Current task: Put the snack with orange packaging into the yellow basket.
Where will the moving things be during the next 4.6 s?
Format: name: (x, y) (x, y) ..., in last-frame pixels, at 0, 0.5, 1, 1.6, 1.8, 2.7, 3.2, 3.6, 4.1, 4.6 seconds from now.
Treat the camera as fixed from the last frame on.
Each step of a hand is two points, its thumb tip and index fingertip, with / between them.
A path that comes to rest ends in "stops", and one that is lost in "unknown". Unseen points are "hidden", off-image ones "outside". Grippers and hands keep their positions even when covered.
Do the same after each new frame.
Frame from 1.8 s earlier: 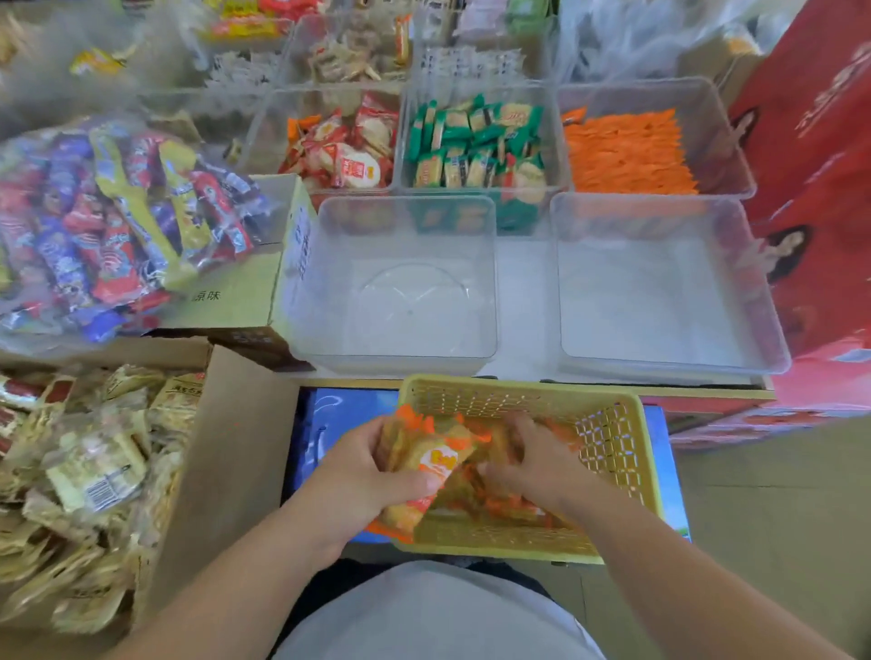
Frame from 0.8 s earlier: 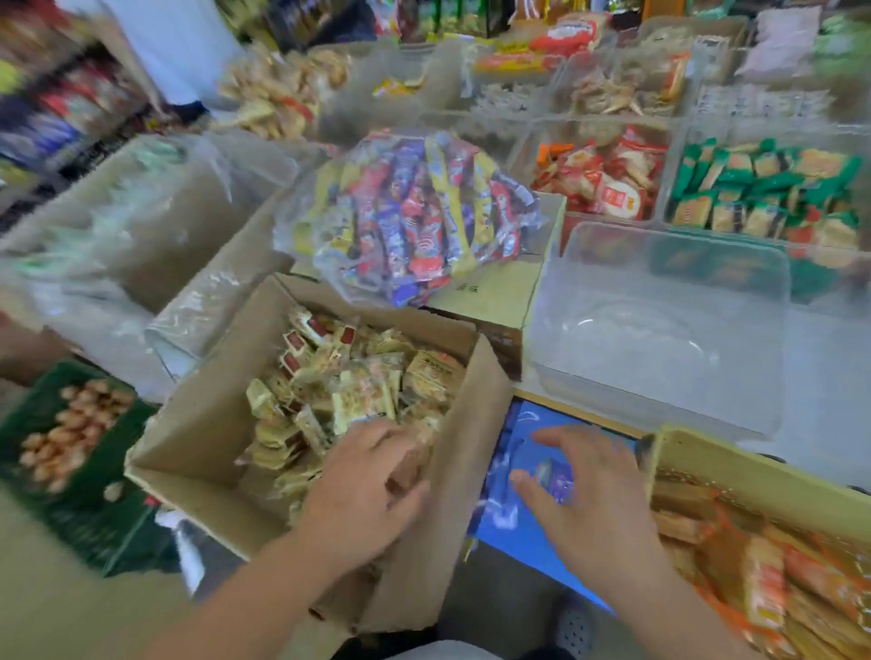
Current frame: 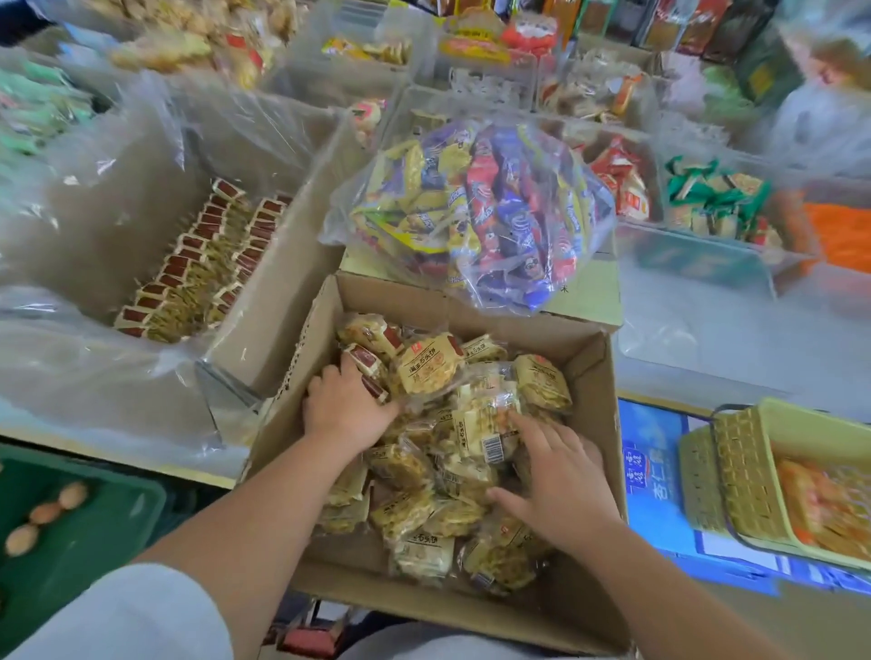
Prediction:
bunch of orange snack packets: hidden hidden hidden (361, 344) (361, 344) (361, 344) (373, 348) (384, 310) (386, 361) (392, 374)
handful of orange snack packets: hidden hidden hidden (439, 362) (439, 362) (423, 370) (421, 390) (417, 400) (422, 392) (435, 398)
left hand: (409, 396)/(344, 360) (390, 433)/(366, 393) (376, 505)/(349, 465) (380, 388)/(368, 375) (397, 389)/(390, 368) (397, 462)/(365, 431) (358, 401)/(363, 411) (395, 397)/(396, 428) (410, 439)/(372, 395) (378, 402)/(363, 402)
right hand: (484, 488)/(510, 407) (471, 402)/(485, 373) (391, 372)/(422, 353) (390, 455)/(413, 399) (401, 499)/(413, 432) (421, 393)/(431, 359) (423, 414)/(428, 366) (427, 436)/(406, 392) (426, 420)/(424, 393) (454, 403)/(442, 383)

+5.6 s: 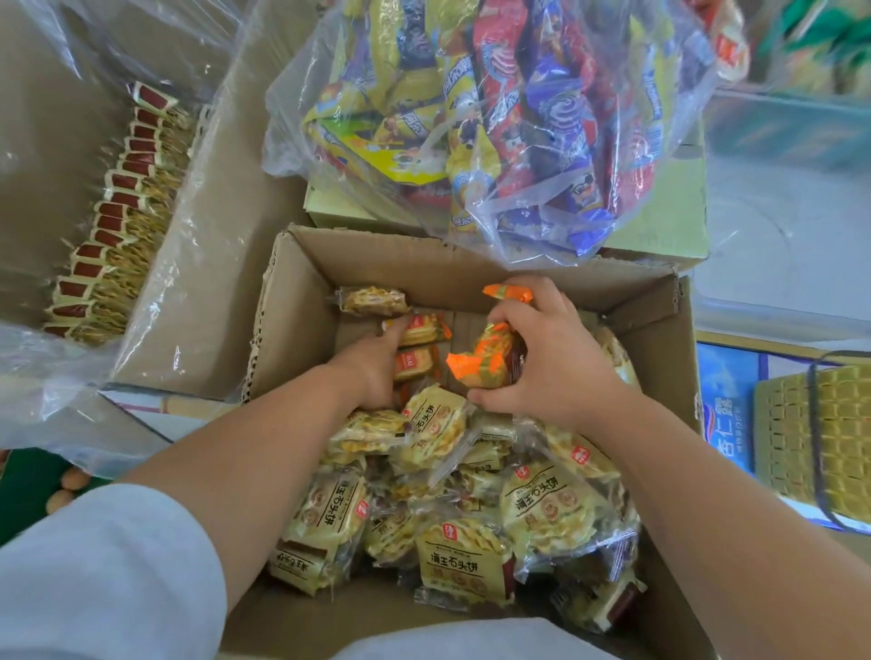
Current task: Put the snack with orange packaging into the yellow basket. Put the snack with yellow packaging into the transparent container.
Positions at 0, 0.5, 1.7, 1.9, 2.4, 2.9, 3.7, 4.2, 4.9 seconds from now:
bunch of orange snack packets: (416, 347) (425, 336) outside outside outside outside stops
handful of orange snack packets: (493, 343) (570, 351) outside outside outside outside outside stops
left hand: (405, 402)/(410, 310) (417, 375)/(420, 304) outside outside outside outside (547, 583)/(547, 454) (480, 465)/(496, 401) (476, 489)/(442, 397)
right hand: (468, 400)/(485, 327) (522, 381)/(564, 320) outside outside outside outside (586, 427)/(605, 382) (571, 371)/(587, 364) (547, 378)/(599, 376)

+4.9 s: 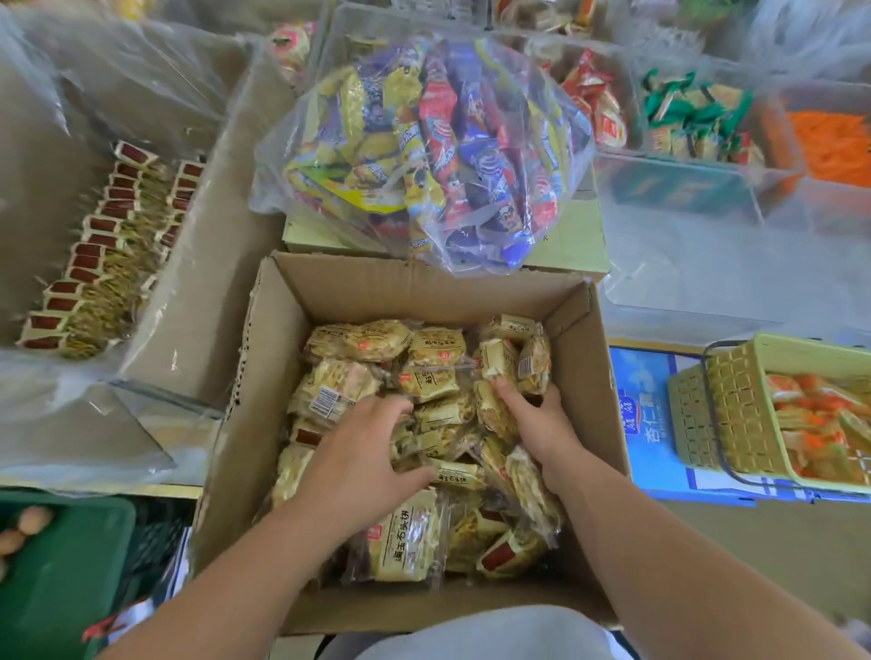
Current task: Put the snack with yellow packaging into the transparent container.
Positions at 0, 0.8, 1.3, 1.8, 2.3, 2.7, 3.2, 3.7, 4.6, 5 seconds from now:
yellow cracker packet: hidden hidden hidden (496, 427) (503, 455) (626, 426) (856, 389) outside (802, 311) (812, 294)
yellow cracker packet: hidden hidden hidden hidden hidden hidden (732, 411) (820, 353) hidden hidden
yellow cracker packet: hidden (385, 394) (359, 457) (348, 439) (403, 477) (474, 414) (670, 361) (724, 359) (738, 339) (752, 304)
yellow cracker packet: hidden (329, 379) (326, 385) (327, 397) (403, 401) (438, 328) (627, 322) (687, 298) (695, 297) (720, 282)
left hand: (443, 467)/(408, 393) (377, 393)/(356, 370) (319, 400)/(332, 383) (348, 493)/(330, 398) (418, 447)/(408, 391) (471, 389)/(450, 340) (664, 350)/(648, 327) (720, 352)/(685, 309) (757, 335)/(678, 298) (751, 311)/(721, 278)
right hand: (496, 373)/(541, 375) (484, 356)/(444, 389) (376, 401)/(416, 369) (312, 474)/(357, 399) (468, 480)/(494, 409) (616, 437)/(584, 383) (869, 374)/(715, 360) outside/(818, 317) (807, 341)/(730, 280) (836, 288)/(731, 259)

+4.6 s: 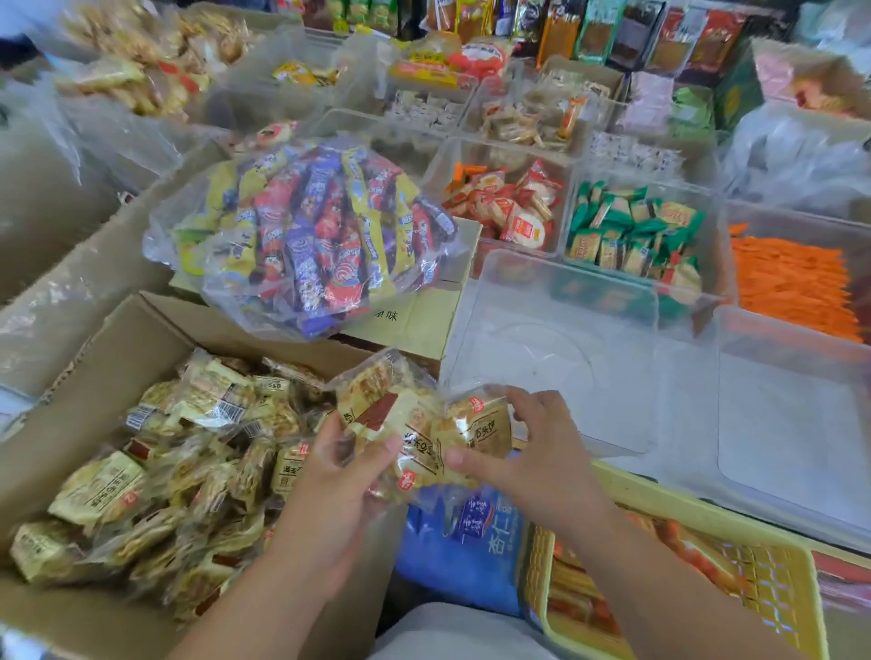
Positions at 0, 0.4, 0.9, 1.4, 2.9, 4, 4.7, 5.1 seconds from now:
yellow cracker packet: (479, 429) (527, 422) (562, 376) (476, 382) hidden (509, 395) stops
yellow cracker packet: hidden hidden hidden hidden (487, 400) (484, 387) (508, 389) (508, 389)
yellow cracker packet: (412, 442) (470, 416) (427, 418) (396, 423) (447, 455) (394, 467) (445, 440) (496, 372)
yellow cracker packet: (374, 392) (434, 385) (388, 393) (351, 408) (412, 397) (371, 414) (394, 414) (408, 414)
left hand: (415, 442)/(377, 391) (464, 420)/(447, 382) (418, 424)/(397, 409) (384, 428)/(371, 407) (448, 405)/(433, 410) (336, 443)/(373, 422) (365, 425)/(441, 406) (369, 414)/(389, 394)
right hand: (449, 458)/(475, 387) (533, 415)/(521, 369) (587, 363)/(579, 346) (495, 386)/(489, 380) (499, 443)/(483, 374) (483, 370)/(478, 362) (460, 492)/(443, 412) (519, 377)/(497, 360)

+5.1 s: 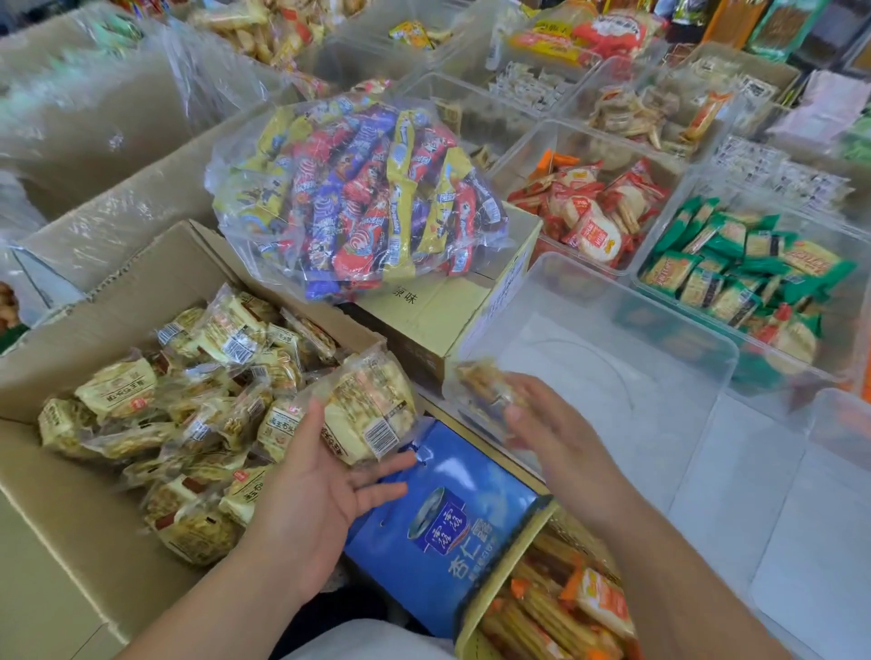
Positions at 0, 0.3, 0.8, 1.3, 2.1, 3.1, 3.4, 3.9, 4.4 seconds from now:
yellow cracker packet: (483, 391) (516, 380) (498, 396) (507, 399) (521, 404) stops
yellow cracker packet: (365, 408) (341, 401) (340, 406) (427, 423) (535, 439) (524, 396) (521, 395) (528, 390) (528, 390)
left hand: (316, 397)/(358, 381) (283, 397)/(318, 385) (292, 401)/(327, 383) (422, 463)/(429, 419) (531, 453)/(532, 407) (500, 461)/(468, 387) (496, 468)/(467, 387) (496, 479)/(478, 390) (241, 454)/(224, 422)
right hand: (500, 405)/(486, 377) (517, 376)/(518, 376) (503, 401)/(500, 385) (511, 372)/(482, 373) (531, 460)/(522, 415) (531, 392)/(520, 382) (513, 403)/(513, 379) (507, 400)/(520, 371) (291, 432)/(317, 392)

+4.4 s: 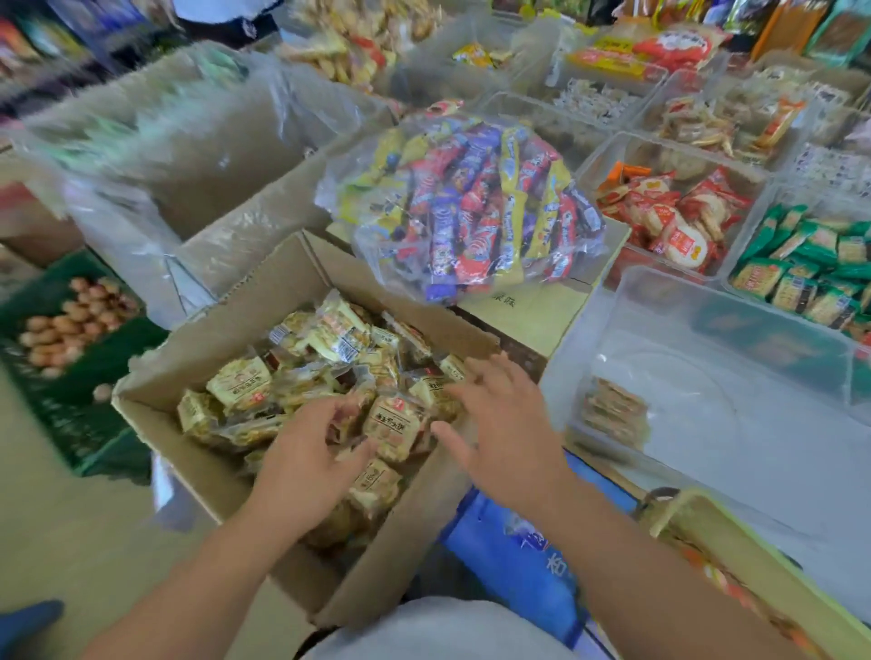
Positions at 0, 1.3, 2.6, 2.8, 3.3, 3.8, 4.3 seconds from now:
yellow cracker packet: hidden (378, 425) (620, 433) (648, 428) (723, 371) (634, 366) (611, 382)
bunch of yellow cracker packets: hidden (235, 407) (537, 410) (567, 401) (597, 402) (581, 416) (580, 411)
left hand: (378, 441)/(358, 412) (239, 422)/(213, 383) (524, 421)/(531, 372) (570, 413)/(566, 372) (584, 396)/(579, 361) (564, 413)/(564, 380) (564, 409)/(559, 378)
right hand: (432, 420)/(443, 386) (377, 427)/(408, 373) (628, 522)/(622, 395) (650, 520)/(661, 395) (717, 399)/(715, 374) (640, 375)/(641, 372) (620, 382)/(611, 377)

